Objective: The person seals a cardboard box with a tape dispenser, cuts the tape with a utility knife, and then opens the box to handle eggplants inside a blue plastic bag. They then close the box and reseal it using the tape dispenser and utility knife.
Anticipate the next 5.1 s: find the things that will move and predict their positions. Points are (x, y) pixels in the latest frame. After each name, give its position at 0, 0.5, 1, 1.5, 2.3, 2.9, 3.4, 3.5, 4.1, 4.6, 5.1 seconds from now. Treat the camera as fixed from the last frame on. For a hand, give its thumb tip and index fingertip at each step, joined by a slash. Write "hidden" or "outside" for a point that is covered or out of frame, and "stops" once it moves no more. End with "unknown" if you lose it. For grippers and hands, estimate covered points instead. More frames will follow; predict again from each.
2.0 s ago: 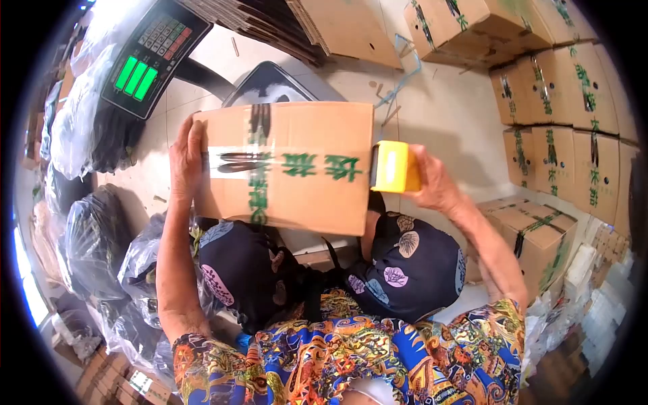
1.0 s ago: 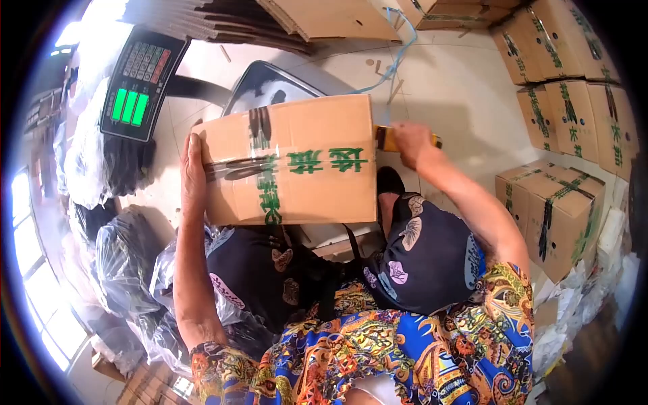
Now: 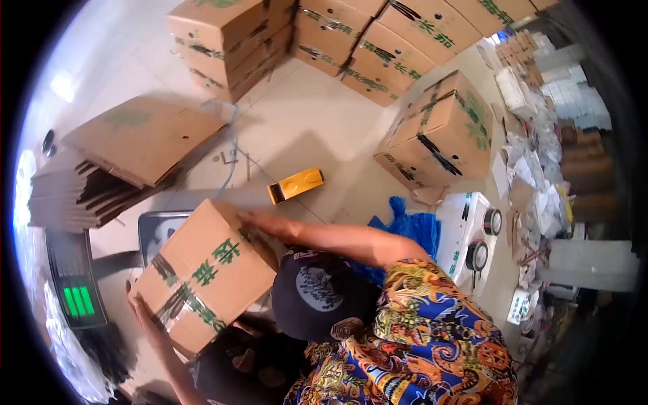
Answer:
cardboard box with green print: (205, 278) (241, 196) (514, 120) (505, 118) (467, 114) stops
cardboard box with green print: (223, 25) (223, 25) (223, 25) (223, 25) (223, 25) (229, 9) (228, 14) (230, 17) (263, 80) (307, 70) (297, 108)
left hand: (131, 298)/(128, 281) (137, 215)/(152, 199) (461, 93)/(459, 114) (472, 134)/(460, 103) (223, 80)/(212, 75) (193, 47)/(193, 39) (177, 39)/(171, 39) (184, 29)/(185, 34) (203, 108)/(204, 117) (266, 89)/(263, 94) (228, 103)/(246, 106)
right hand: (236, 213)/(234, 218) (340, 160)/(321, 157) (564, 125)/(557, 123) (537, 121)/(521, 110) (342, 189)/(338, 189) (343, 202)/(342, 205) (310, 36)/(297, 51) (299, 26)/(286, 41) (311, 91)/(295, 102) (333, 60)/(355, 54) (362, 105)/(355, 115)

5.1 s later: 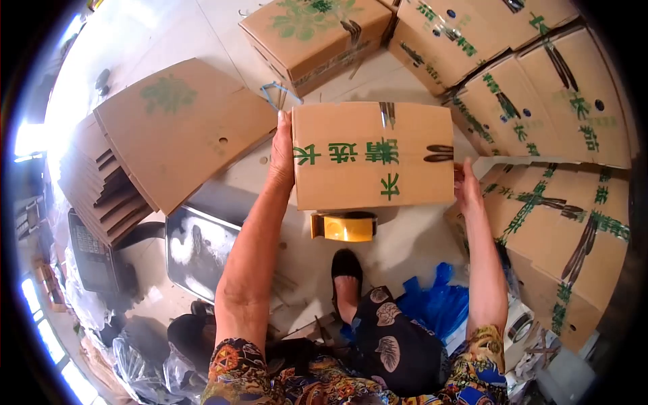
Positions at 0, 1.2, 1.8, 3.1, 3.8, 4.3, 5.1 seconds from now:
cardboard box with green print: (373, 155) (199, 299) (156, 343) (151, 335) (157, 334) (160, 337) (198, 309)
yellow utility knife: hidden (178, 329) (184, 290) (139, 317) (154, 328) (168, 343) (236, 302)
left hand: (283, 113)/(310, 117) (134, 297)/(143, 280) (195, 286)/(189, 286) (143, 315)/(140, 299) (154, 331)/(154, 317) (164, 348)/(162, 335) (167, 278)/(168, 268)
right hand: (460, 159)/(447, 165) (237, 264)/(241, 242) (207, 366)/(182, 351) (144, 299)/(129, 286) (150, 298)/(130, 290) (150, 301)/(132, 294) (237, 311)/(240, 282)

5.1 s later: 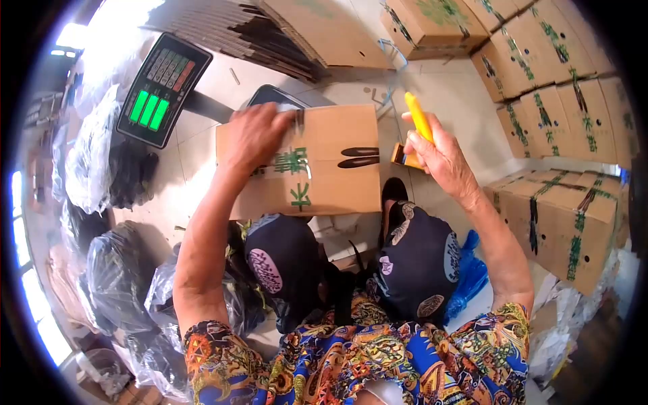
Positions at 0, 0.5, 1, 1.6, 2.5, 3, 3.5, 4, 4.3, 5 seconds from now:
cardboard box with green print: (301, 162) (314, 161) (318, 162) (317, 164) (294, 175) (283, 170) (282, 168) (280, 168) (279, 169) (295, 161)
yellow utility knife: (419, 122) (408, 147) (406, 155) (409, 169) (261, 124) (172, 159) (177, 148) (182, 139) (185, 136) (271, 143)
left hand: (281, 119)/(287, 111) (275, 112)/(271, 116) (276, 112)/(271, 115) (273, 114)/(270, 116) (288, 112)/(291, 99) (189, 141)/(192, 133) (198, 142)/(198, 136) (203, 136)/(204, 127) (207, 135)/(212, 129) (275, 150)/(278, 133)
right hand: (412, 132)/(405, 121) (395, 151)/(395, 133) (402, 147)/(395, 143) (406, 167)/(397, 161) (364, 113)/(353, 98) (390, 216)/(381, 164) (391, 224)/(387, 174) (393, 225)/(383, 179) (388, 219)/(380, 177) (371, 149)/(384, 137)

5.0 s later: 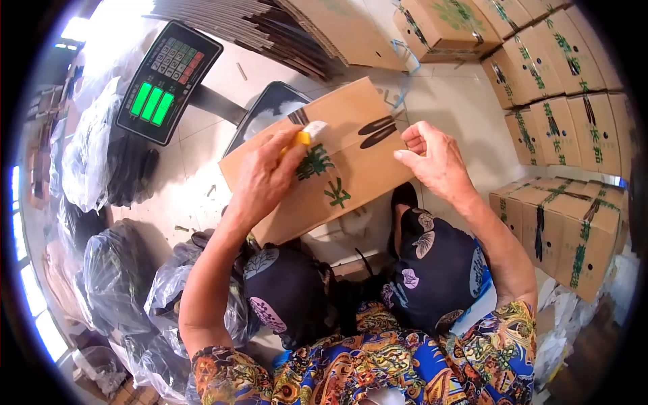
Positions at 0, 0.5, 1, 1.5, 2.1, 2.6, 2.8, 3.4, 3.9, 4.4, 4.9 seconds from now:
cardboard box with green print: (322, 160) (333, 153) (342, 149) (343, 149) (315, 161) (302, 169) (293, 173) (292, 186) (304, 181) (290, 180) (296, 179)
yellow utility knife: (301, 140) (297, 145) (293, 151) (289, 158) (197, 228) (231, 198) (226, 187) (210, 154) (209, 161) (262, 233) (262, 233)
dark purple eggplant: hidden hidden hidden hidden hidden hidden hidden hidden hidden (229, 229) (212, 229)
left hand: (302, 148)/(303, 130) (353, 139)/(367, 124) (357, 138)/(373, 121) (356, 140)/(383, 117) (253, 206)/(276, 172) (228, 209)/(232, 185) (243, 194)/(256, 169) (225, 160)/(215, 142) (214, 120)/(224, 124) (243, 204)/(235, 202) (226, 233)/(211, 224)
right hand: (398, 152)/(409, 140) (396, 146)/(400, 139) (396, 146)/(399, 139) (396, 144)/(398, 138) (398, 143)/(402, 141) (371, 142)/(379, 139) (364, 155)/(374, 150) (386, 221)/(383, 217) (393, 230)/(361, 210) (337, 203)/(306, 166) (315, 132)/(317, 132)

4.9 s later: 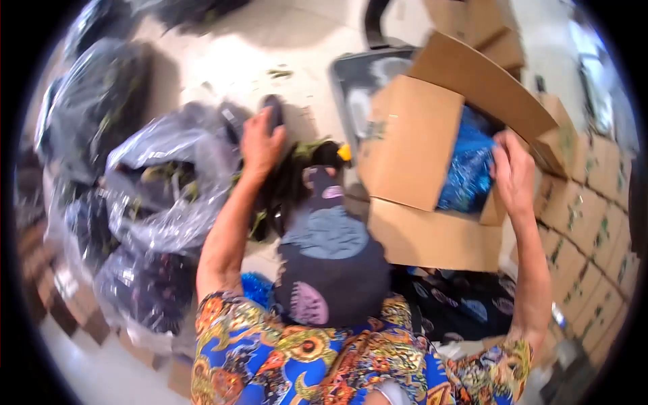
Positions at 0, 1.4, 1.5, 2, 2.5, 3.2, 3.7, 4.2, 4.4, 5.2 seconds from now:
cardboard box with green print: (446, 157) (462, 163) stops
blue plastic bag: (468, 164) (492, 140) (504, 150) (485, 143) (488, 136) (460, 127) (555, 206) (555, 206) (555, 206) (486, 170)
dark purple eggplant: (271, 114) (533, 157) (536, 163) hidden hidden hidden hidden hidden hidden hidden
plump dark purple eggplant: hidden hidden hidden hidden hidden hidden hidden (224, 143) (139, 168) (200, 250)
left hand: (279, 129)/(269, 108) (466, 166)/(480, 150) (447, 177)/(450, 177) (477, 140)/(494, 124) (475, 149)/(490, 131) (147, 165)/(137, 125) (372, 267)/(439, 153) (253, 189)/(217, 89) (154, 183)/(122, 163) (441, 166)/(497, 96)
right hand: (498, 147)/(496, 147) (600, 176)/(598, 166) (566, 191)/(571, 178) (480, 250)/(478, 243) (464, 234)/(465, 226) (464, 164)/(459, 135) (588, 316)/(607, 253) (545, 232)/(585, 180) (500, 184)/(528, 143) (467, 212)/(461, 201)

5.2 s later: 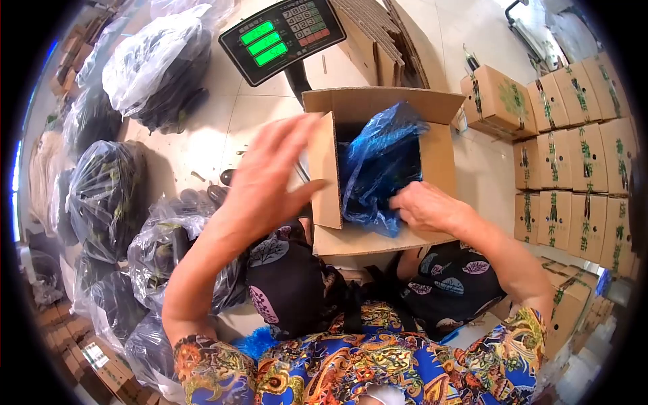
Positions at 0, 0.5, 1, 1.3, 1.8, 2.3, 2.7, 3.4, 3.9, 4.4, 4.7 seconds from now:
yellow tape dispenser: (463, 211) (463, 211) (463, 211) (463, 211) (463, 211) (463, 211) (463, 211) (463, 211) (450, 207) (442, 205) (463, 207)
cardboard box with green print: (383, 170) (383, 170) (390, 170) (385, 172) (385, 167) (386, 178) (377, 169) (381, 166) (379, 172) (392, 180) (387, 181)
blue plastic bag: (380, 167) (378, 174) (379, 171) (383, 171) (385, 158) (395, 175) (395, 175) hidden hidden hidden hidden
left hand: (317, 180)/(318, 117) (359, 152)/(360, 150) (351, 82)/(358, 63) (361, 129)/(370, 96) (363, 117)/(373, 82) (353, 137)/(368, 126) (357, 162)/(357, 153) (323, 128)/(314, 105) (336, 114)/(334, 109) (352, 113)/(350, 111) (344, 113)/(343, 111)
right hand: (402, 210)/(395, 203) (401, 174)/(394, 150) (401, 140)/(404, 139) (411, 176)/(420, 165) (379, 188)/(380, 186) (418, 245)/(424, 220) (408, 205)/(427, 164) (411, 156)/(430, 123) (420, 155)/(434, 135) (445, 213)/(454, 198) (459, 213)/(469, 203)

